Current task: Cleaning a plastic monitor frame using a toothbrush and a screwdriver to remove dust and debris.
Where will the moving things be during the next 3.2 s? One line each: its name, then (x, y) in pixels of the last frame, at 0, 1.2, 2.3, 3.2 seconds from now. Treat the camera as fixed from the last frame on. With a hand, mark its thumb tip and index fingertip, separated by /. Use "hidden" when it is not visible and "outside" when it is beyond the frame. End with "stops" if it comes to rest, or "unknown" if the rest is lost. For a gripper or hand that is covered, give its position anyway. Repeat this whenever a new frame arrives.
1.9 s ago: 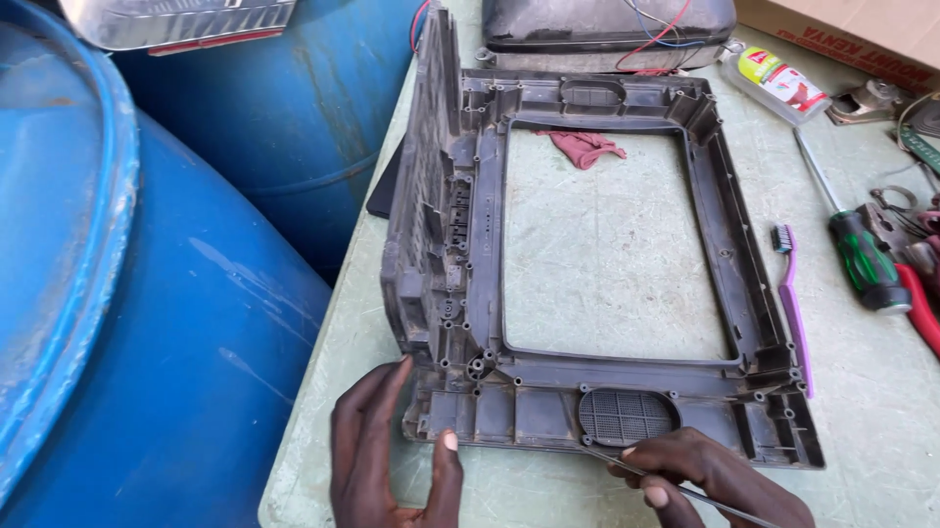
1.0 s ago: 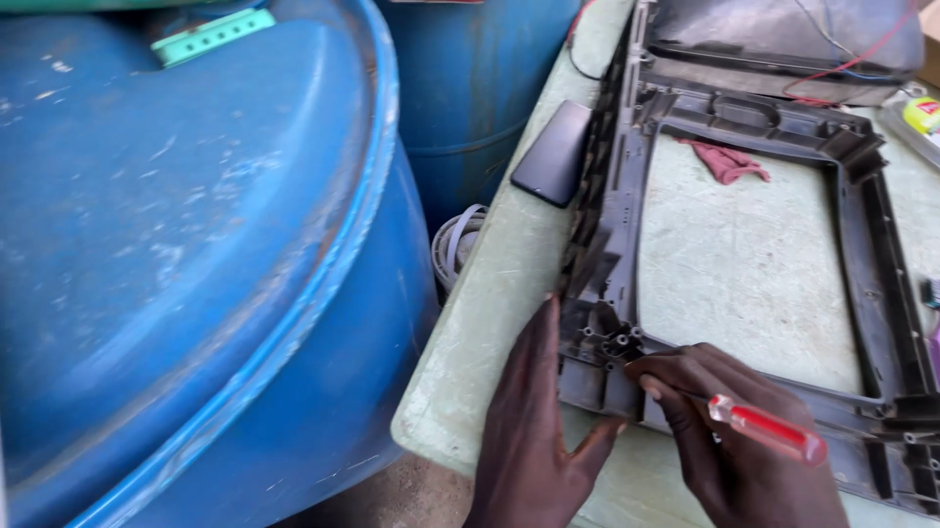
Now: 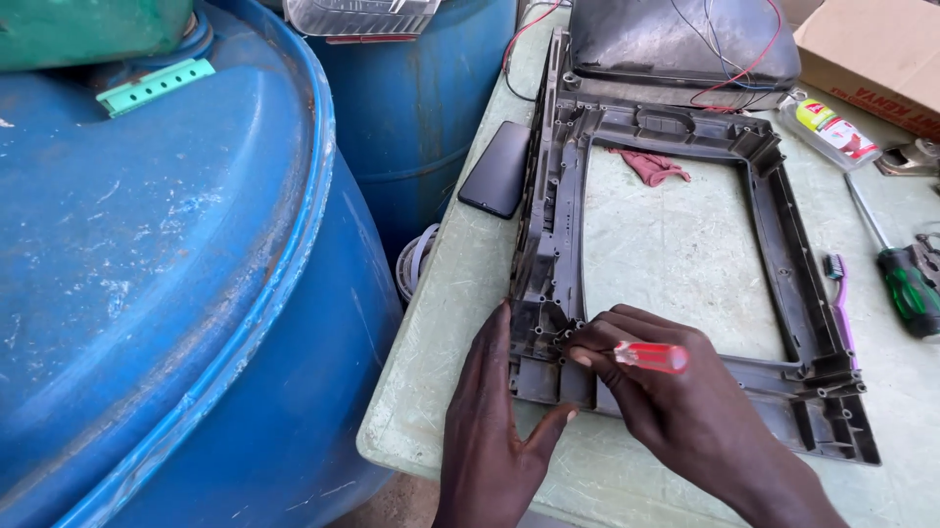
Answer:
red-handled screwdriver: (627, 353) (570, 369) (576, 349) (626, 409)
right hand: (585, 350)/(583, 369) (528, 376)/(530, 388) (531, 364)/(530, 377) (569, 406)/(552, 416)

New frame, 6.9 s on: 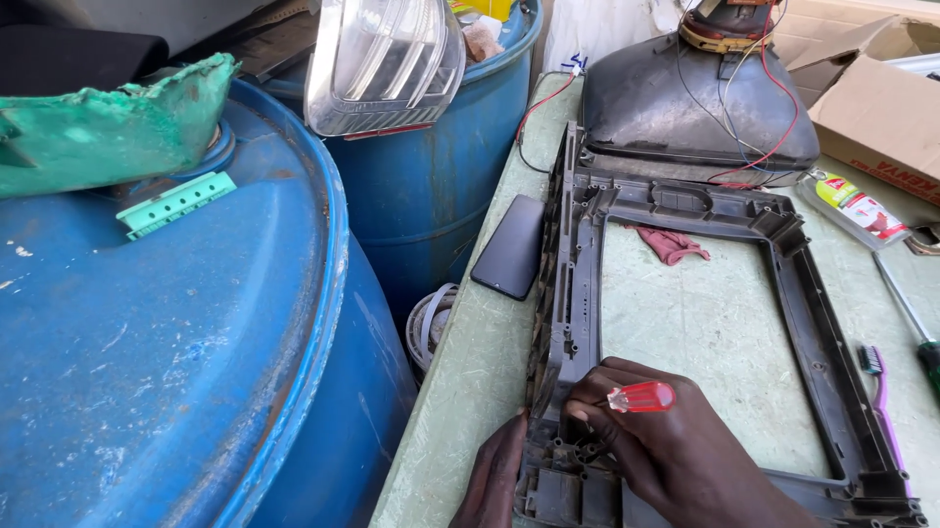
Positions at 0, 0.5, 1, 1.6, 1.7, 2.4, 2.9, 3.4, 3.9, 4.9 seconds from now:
red-handled screwdriver: (620, 399) (624, 412) (773, 363) outside outside outside outside outside outside outside
right hand: (583, 410)/(576, 427) (577, 413)/(576, 427) (698, 373)/(668, 376) (896, 465)/(828, 454) outside outside outside outside outside outside

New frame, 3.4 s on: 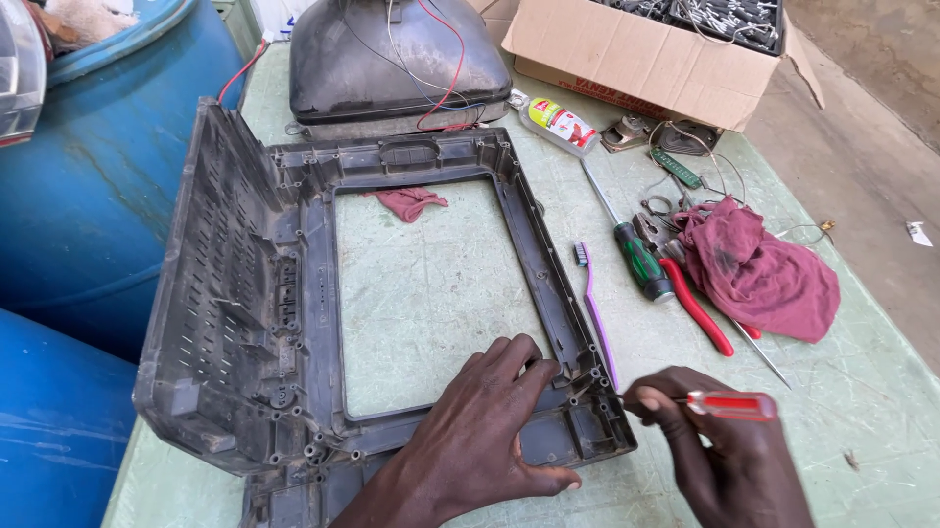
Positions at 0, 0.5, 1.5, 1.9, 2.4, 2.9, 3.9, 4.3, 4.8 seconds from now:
red-handled screwdriver: (695, 402) (725, 457) (775, 458) (737, 466) (741, 465) (675, 431) (671, 312) (634, 316) (641, 319)
left hand: (575, 487)/(557, 383) (578, 483)/(561, 377) (580, 484)/(565, 373) (580, 482)/(562, 374) (579, 485)/(558, 377) (580, 487)/(556, 383) (558, 444)/(531, 406) stops
right hand: (650, 396)/(640, 412) (670, 426)/(650, 424) (713, 433)/(684, 444) (684, 434)/(673, 460) (679, 430)/(656, 455) (635, 422)/(637, 442) (634, 315)/(618, 331) (601, 316)/(626, 346) (608, 328)/(601, 344)

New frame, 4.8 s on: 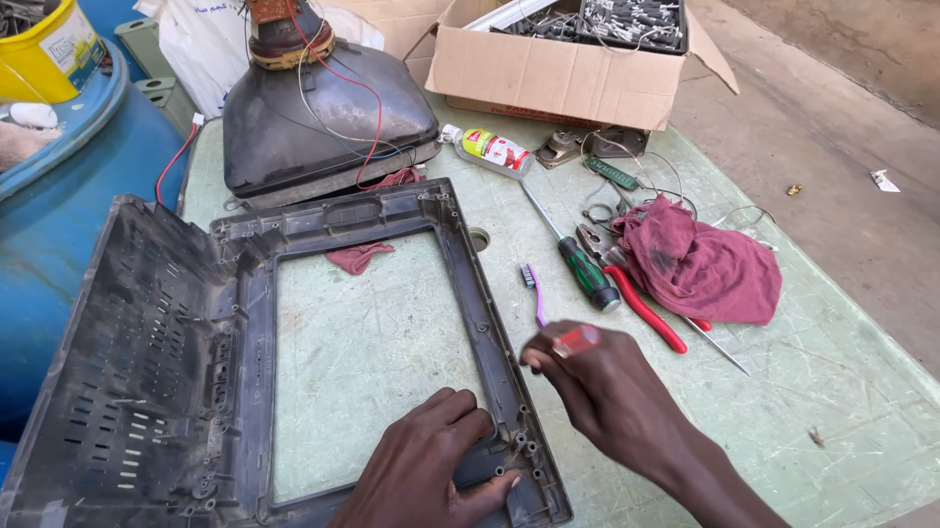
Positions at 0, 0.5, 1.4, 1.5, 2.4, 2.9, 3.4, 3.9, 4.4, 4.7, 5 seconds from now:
red-handled screwdriver: (562, 346) (572, 339) (594, 341) (611, 337) (534, 340) (513, 341) (546, 342) (562, 338) (587, 337) (586, 328) (609, 293)
left hand: (517, 479)/(485, 451) (516, 478)/(486, 449) (520, 476)/(478, 450) (518, 478)/(478, 445) (514, 482)/(488, 437) (515, 482)/(493, 430) (517, 481)/(488, 441) (515, 484)/(493, 439) (514, 482)/(488, 443) (514, 481)/(490, 435) (515, 472)/(490, 450)
right hand: (528, 362)/(533, 376) (534, 362)/(548, 388) (552, 361)/(554, 389) (551, 363)/(547, 395) (503, 404)/(533, 427) (492, 401)/(523, 424) (511, 401)/(534, 414) (521, 394)/(530, 416) (540, 388)/(543, 418) (541, 384)/(543, 417) (545, 330)/(538, 349)

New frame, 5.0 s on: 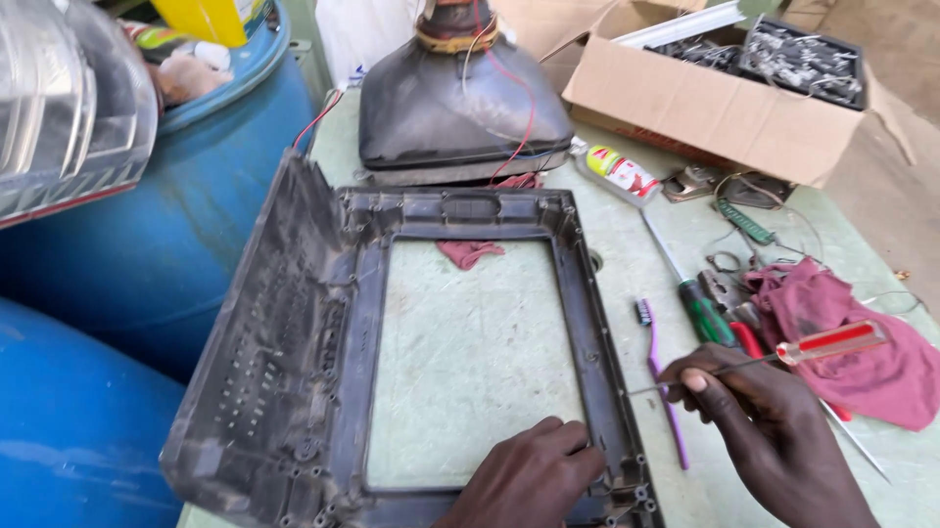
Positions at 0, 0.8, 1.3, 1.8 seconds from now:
red-handled screwdriver: (775, 356) (649, 196) (633, 203) (647, 215)
left hand: (622, 520)/(587, 487) (594, 466)/(572, 474) (592, 467)/(578, 473) (607, 491)/(588, 482)
right hand: (688, 378)/(666, 394) (613, 217)/(611, 232) (601, 230)/(606, 256) (607, 242)/(603, 271)

